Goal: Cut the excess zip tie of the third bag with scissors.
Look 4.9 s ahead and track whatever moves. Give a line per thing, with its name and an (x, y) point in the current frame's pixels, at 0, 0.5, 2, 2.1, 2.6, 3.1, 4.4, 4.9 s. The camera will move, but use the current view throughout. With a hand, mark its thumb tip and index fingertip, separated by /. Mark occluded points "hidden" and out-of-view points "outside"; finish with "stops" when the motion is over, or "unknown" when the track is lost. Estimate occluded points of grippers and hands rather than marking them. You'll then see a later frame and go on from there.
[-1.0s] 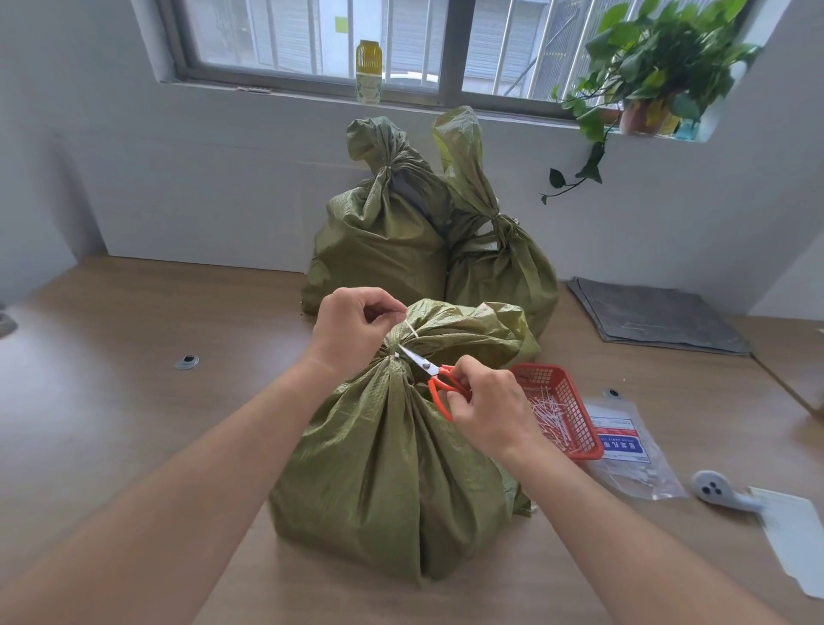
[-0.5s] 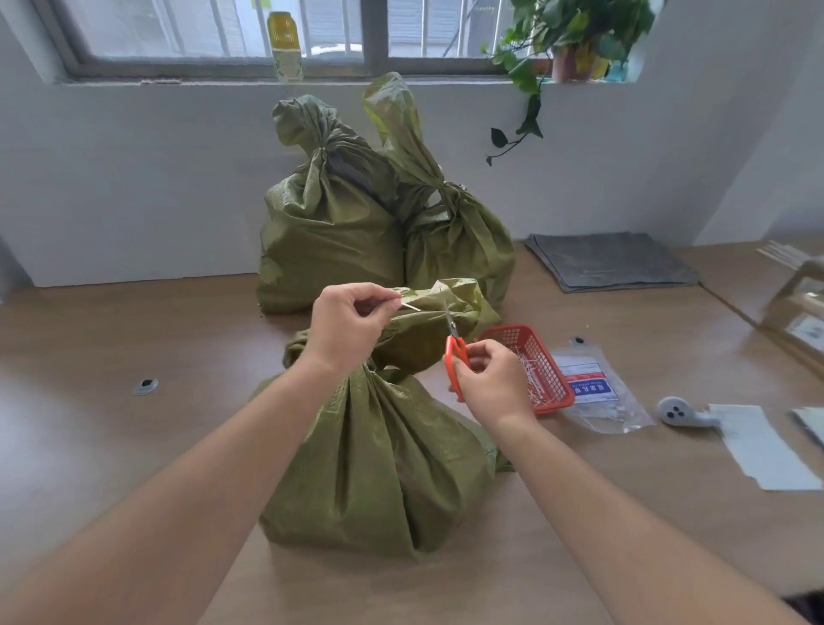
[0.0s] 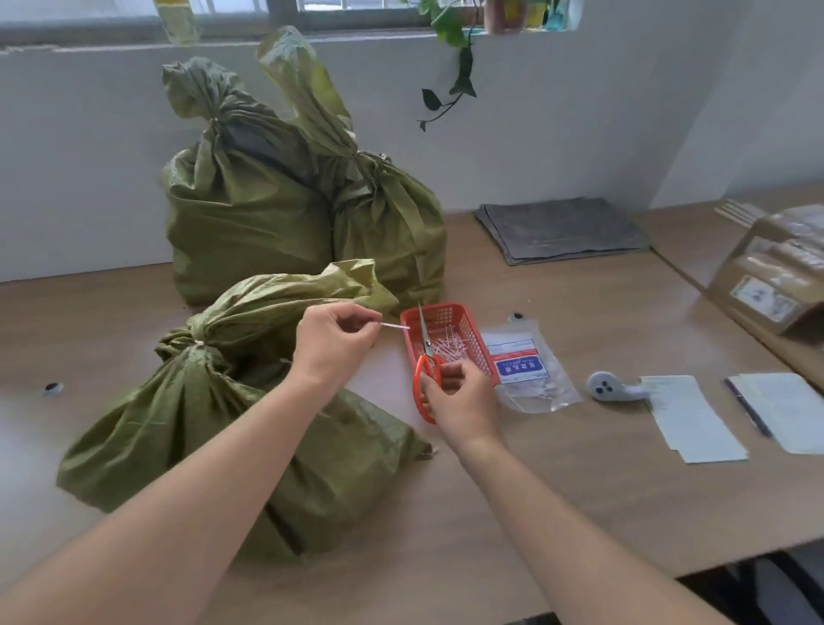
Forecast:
red-handled scissors: (426, 362) (488, 383) (511, 454) hidden hidden hidden hidden hidden
green woven sack: (232, 406) (232, 406) (232, 406) (232, 406) (232, 406) (247, 434) (49, 351) outside
white zip tie tail: (394, 326) (457, 333) hidden hidden hidden hidden hidden hidden
left hand: (377, 326)/(383, 321) (442, 337)/(447, 333) (464, 384)/(473, 385) (464, 378)/(474, 379) (370, 320)/(388, 312) (138, 303)/(163, 308) outside outside
right hand: (421, 371)/(435, 375) (483, 397)/(490, 391) (507, 445)/(504, 448) (505, 425)/(500, 429) (446, 349)/(446, 382) (246, 379)/(281, 355) outside outside

